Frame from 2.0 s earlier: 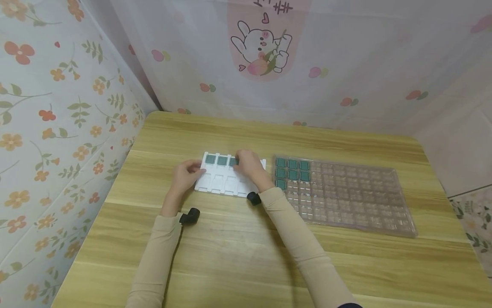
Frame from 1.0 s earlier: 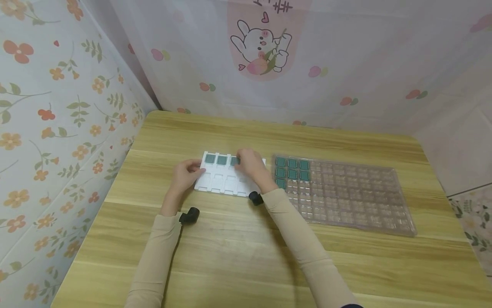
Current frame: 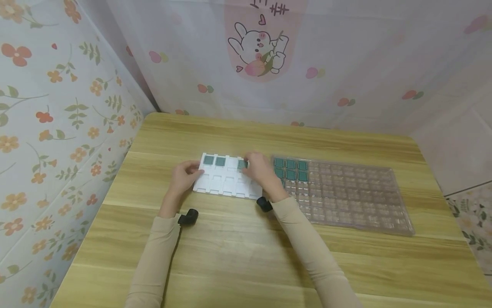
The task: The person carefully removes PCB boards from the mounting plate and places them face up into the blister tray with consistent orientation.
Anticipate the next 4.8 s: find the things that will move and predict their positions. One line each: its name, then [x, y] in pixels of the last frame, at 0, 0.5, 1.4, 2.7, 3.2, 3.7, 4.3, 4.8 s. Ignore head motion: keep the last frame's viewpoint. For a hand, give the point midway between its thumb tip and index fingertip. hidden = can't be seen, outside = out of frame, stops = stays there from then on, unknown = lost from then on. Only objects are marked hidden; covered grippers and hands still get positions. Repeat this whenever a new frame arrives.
small green square PCB: [242, 164] [246, 165] [255, 168] [279, 176] [289, 182] stops
right hand: [245, 165] [250, 166] [258, 169] [283, 178] [294, 183] stops

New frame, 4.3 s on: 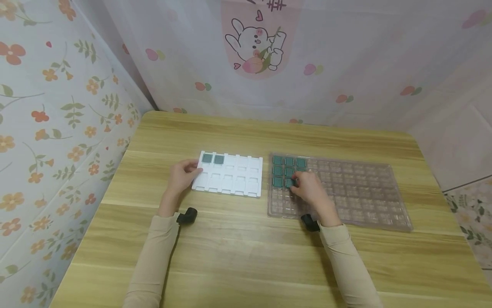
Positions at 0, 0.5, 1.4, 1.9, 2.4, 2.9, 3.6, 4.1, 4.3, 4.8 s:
right hand: [295, 184] [294, 184] [290, 177] [281, 172] [273, 170] [260, 167] [243, 162] [235, 161] [233, 160] [228, 159]

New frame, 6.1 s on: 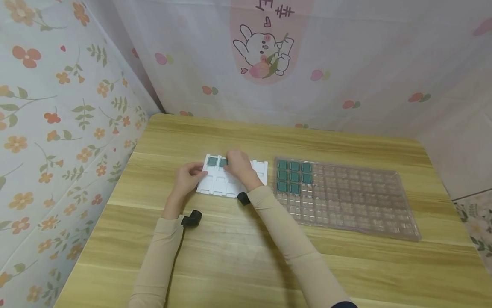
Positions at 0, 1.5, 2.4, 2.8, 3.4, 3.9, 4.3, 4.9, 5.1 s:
small green square PCB: [224, 163] [227, 165] [233, 167] [236, 169] [244, 171] [252, 173] [260, 174] [271, 177] [275, 179]
right hand: [228, 164] [231, 166] [236, 168] [240, 170] [248, 172] [255, 174] [263, 176] [274, 179] [279, 180]

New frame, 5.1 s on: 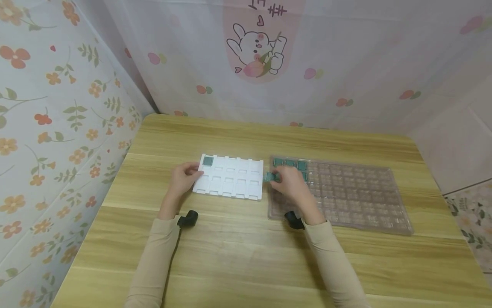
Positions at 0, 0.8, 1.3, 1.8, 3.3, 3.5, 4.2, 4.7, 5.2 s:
small green square PCB: [271, 177] [291, 183] [302, 186] stops
right hand: [274, 178] [295, 185] [307, 187] [308, 189] [308, 188] [308, 187] [302, 183] [293, 180] [281, 178]

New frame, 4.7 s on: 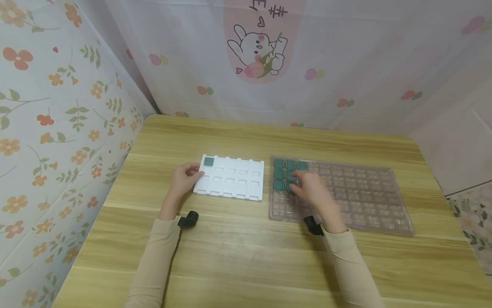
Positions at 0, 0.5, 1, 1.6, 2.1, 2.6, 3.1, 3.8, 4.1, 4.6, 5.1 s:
right hand: [294, 181] [282, 178] [267, 175] [249, 174] [239, 168] [232, 167] [225, 167] [218, 165] [215, 164] stops

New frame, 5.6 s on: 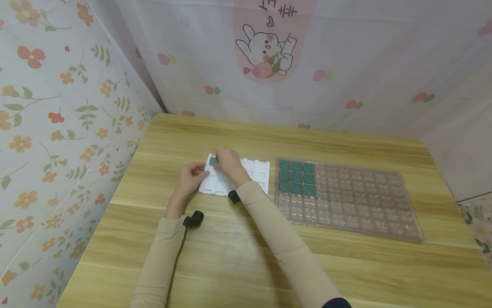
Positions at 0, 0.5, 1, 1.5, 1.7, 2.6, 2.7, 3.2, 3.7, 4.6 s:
small green square PCB: [214, 161] [214, 160] [214, 160] [216, 161] [217, 162] [222, 164] [223, 164] [229, 166] [237, 168] [252, 173]
right hand: [218, 164] [218, 164] [218, 163] [220, 164] [221, 165] [226, 165] [227, 166] [233, 167] [240, 170] [256, 175]

